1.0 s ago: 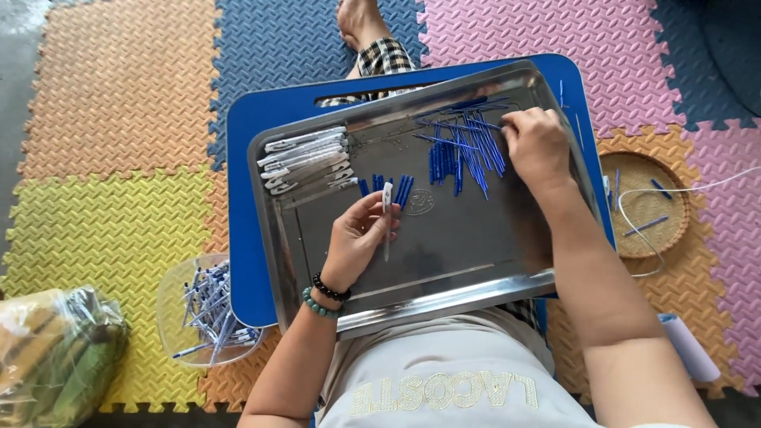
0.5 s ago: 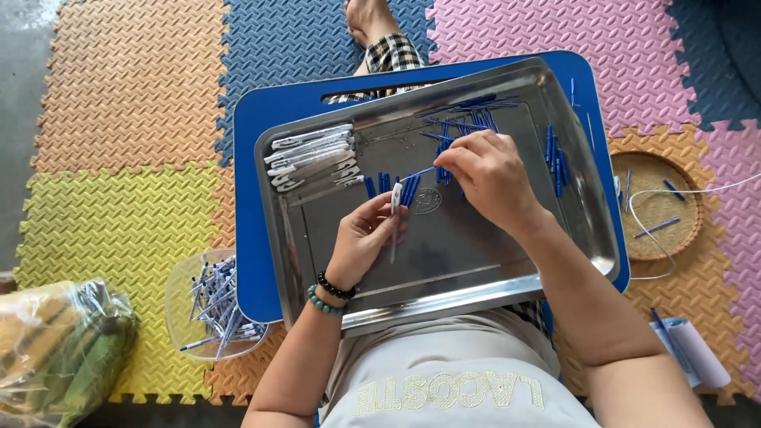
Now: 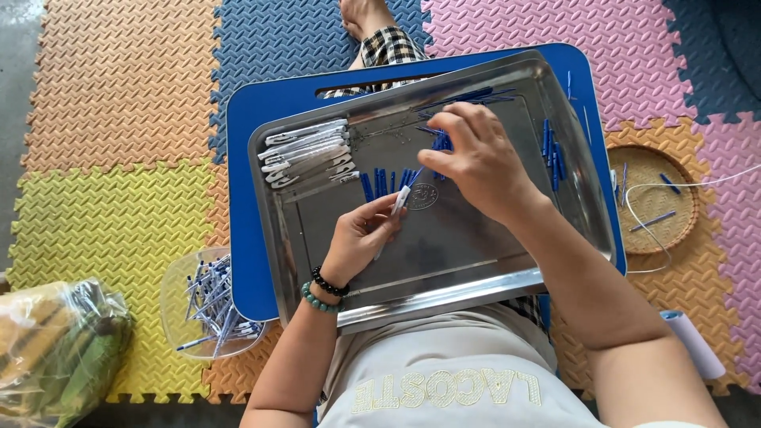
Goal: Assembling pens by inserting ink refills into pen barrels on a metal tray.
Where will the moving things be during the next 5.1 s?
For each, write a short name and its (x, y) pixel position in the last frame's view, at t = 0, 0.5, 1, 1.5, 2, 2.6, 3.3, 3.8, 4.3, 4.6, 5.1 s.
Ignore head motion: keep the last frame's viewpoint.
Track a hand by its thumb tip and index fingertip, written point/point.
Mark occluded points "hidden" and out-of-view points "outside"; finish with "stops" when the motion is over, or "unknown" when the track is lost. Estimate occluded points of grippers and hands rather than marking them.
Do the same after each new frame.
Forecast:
white and clear pen barrel: (394, 214) (376, 202) (370, 203) (359, 199) (380, 213) (385, 216) (391, 219) (391, 220) (386, 221) stops
bunch of short blue pen parts: (552, 155) (548, 144) (520, 156) (490, 169) stops
left hand: (396, 221)/(398, 194) (378, 203)/(372, 177) (370, 202)/(358, 170) (358, 197)/(346, 167) (379, 211)/(374, 182) (385, 218)/(385, 195) (393, 223)/(393, 196) (391, 222)/(394, 201) stops
right hand: (430, 147)/(420, 152) (547, 159)/(540, 131) (462, 158)/(458, 158) (405, 192)/(407, 194) (407, 176)/(417, 172) (407, 177)/(406, 168) (406, 167)/(406, 146) (407, 165)/(405, 156) (402, 182)/(400, 180) stops

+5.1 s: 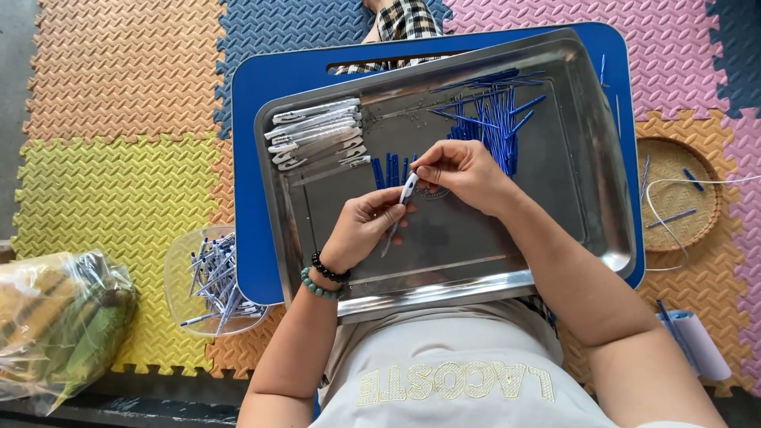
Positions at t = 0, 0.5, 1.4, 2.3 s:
white and clear pen barrel: (400, 208) (399, 203) (197, 227) hidden
short blue pen plunger: (415, 171) (413, 162) (194, 202) hidden
left hand: (400, 207)/(407, 189) (398, 201)/(404, 181) (204, 232)/(194, 223) (344, 178)/(354, 157)
right hand: (418, 170)/(417, 166) (421, 156)/(418, 155) (359, 278)/(354, 279) (445, 163)/(439, 156)

